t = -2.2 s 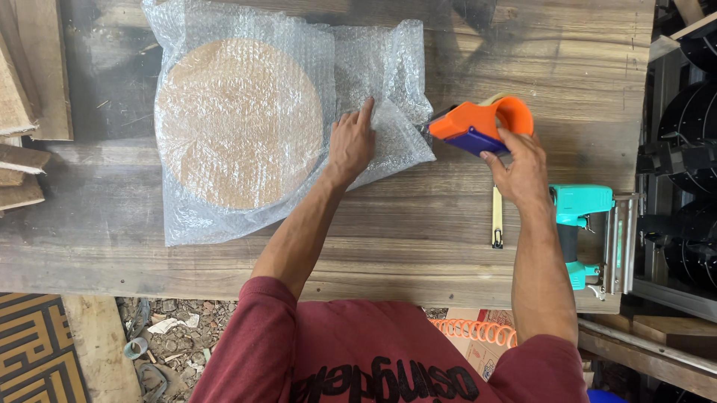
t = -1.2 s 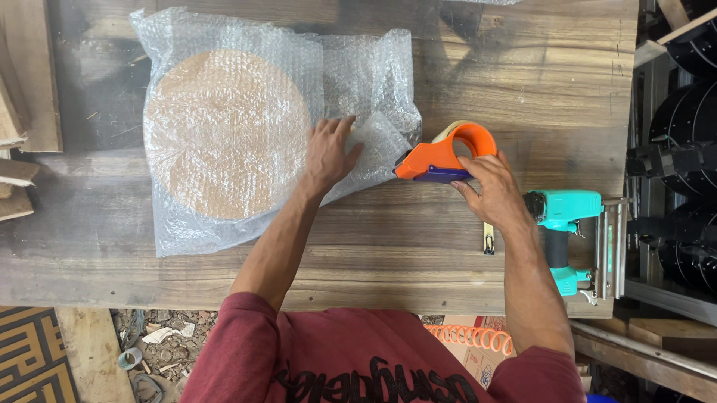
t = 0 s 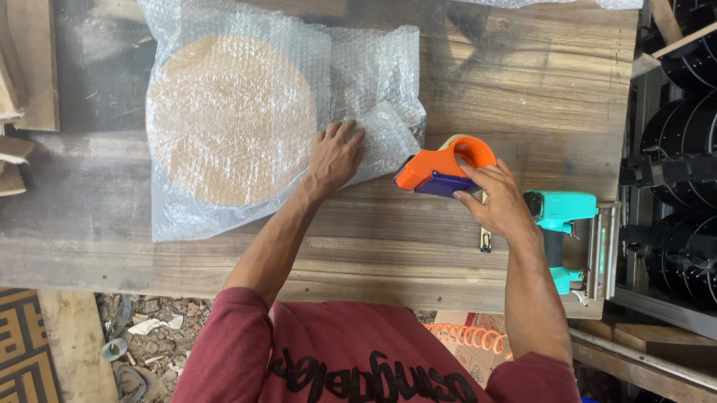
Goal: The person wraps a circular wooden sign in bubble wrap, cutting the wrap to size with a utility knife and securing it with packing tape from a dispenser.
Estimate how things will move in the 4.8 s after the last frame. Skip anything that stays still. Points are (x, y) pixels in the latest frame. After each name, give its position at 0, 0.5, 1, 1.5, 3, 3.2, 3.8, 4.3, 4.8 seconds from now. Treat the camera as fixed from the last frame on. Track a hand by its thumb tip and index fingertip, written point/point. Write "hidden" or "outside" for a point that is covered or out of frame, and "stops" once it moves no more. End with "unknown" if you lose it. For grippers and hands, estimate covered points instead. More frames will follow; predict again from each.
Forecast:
orange and blue tape dispenser: (447, 167) (440, 155) (432, 142) (420, 148) (442, 102) (441, 95) (427, 89) (417, 87) (411, 85)
bubble wrap sheet around round wooden sign: (278, 114) (280, 113) (280, 113) (273, 116) (274, 132) (271, 128) (266, 124) (265, 119) (262, 118)
left hand: (361, 150)/(362, 133) (358, 128)/(357, 110) (361, 125)/(358, 115) (361, 125)/(351, 118) (268, 236)/(265, 234) (259, 221)/(257, 221) (248, 200)/(249, 204) (250, 201)/(250, 206) (295, 190)/(279, 168)
right hand: (457, 197)/(458, 169) (451, 178)/(448, 153) (435, 152)/(443, 128) (415, 166)/(434, 139) (425, 129)/(464, 109) (422, 115)/(460, 100) (416, 98)/(441, 76) (405, 89)/(431, 71) (400, 90)/(422, 72)

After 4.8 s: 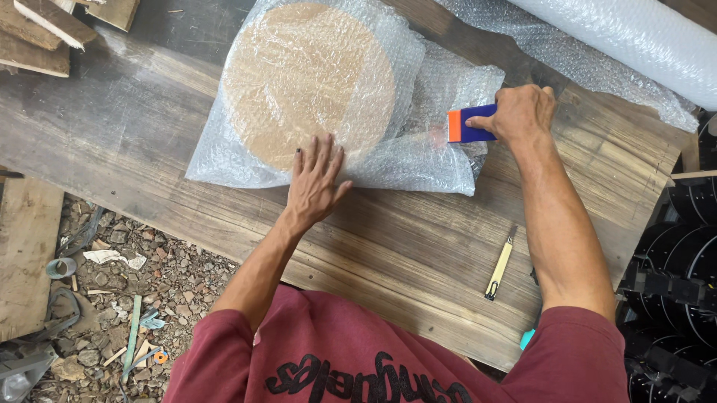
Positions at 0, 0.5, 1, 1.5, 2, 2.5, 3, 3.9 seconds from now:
orange and blue tape dispenser: (484, 122) (472, 116) (481, 123) (482, 133) (482, 125) (511, 109) (570, 111) (562, 107)
left hand: (345, 176)/(337, 150) (418, 179)/(410, 143) (433, 186)/(434, 140) (433, 188)/(439, 140) (429, 190)/(438, 136) (428, 191)/(443, 127) (430, 191)/(439, 126) (487, 129)/(480, 133)
right hand: (473, 123)/(499, 114) (459, 118)/(486, 104) (466, 123)/(512, 92) (486, 128)/(526, 144) (491, 120)/(498, 120) (545, 92)/(544, 97) (592, 95)/(603, 102) (543, 96)/(558, 113)

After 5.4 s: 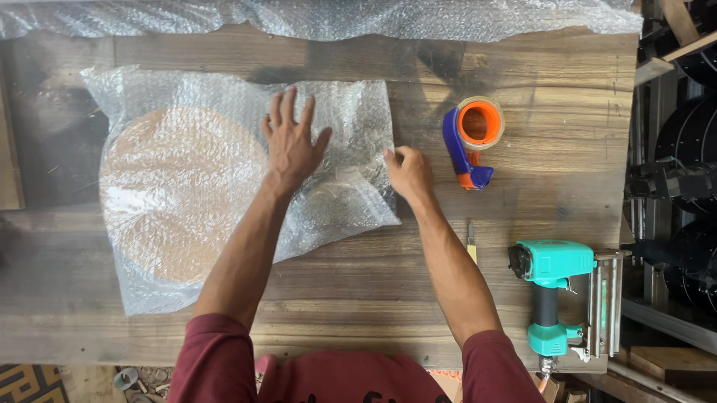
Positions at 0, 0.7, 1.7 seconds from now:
bubble wrap sheet around round wooden sign: (244, 181) (244, 177) (228, 197)
left hand: (329, 133)/(313, 102) (295, 165)/(285, 152) (286, 168)/(281, 155)
right hand: (386, 154)/(393, 154) (368, 102)/(400, 95) (346, 226)/(347, 222)

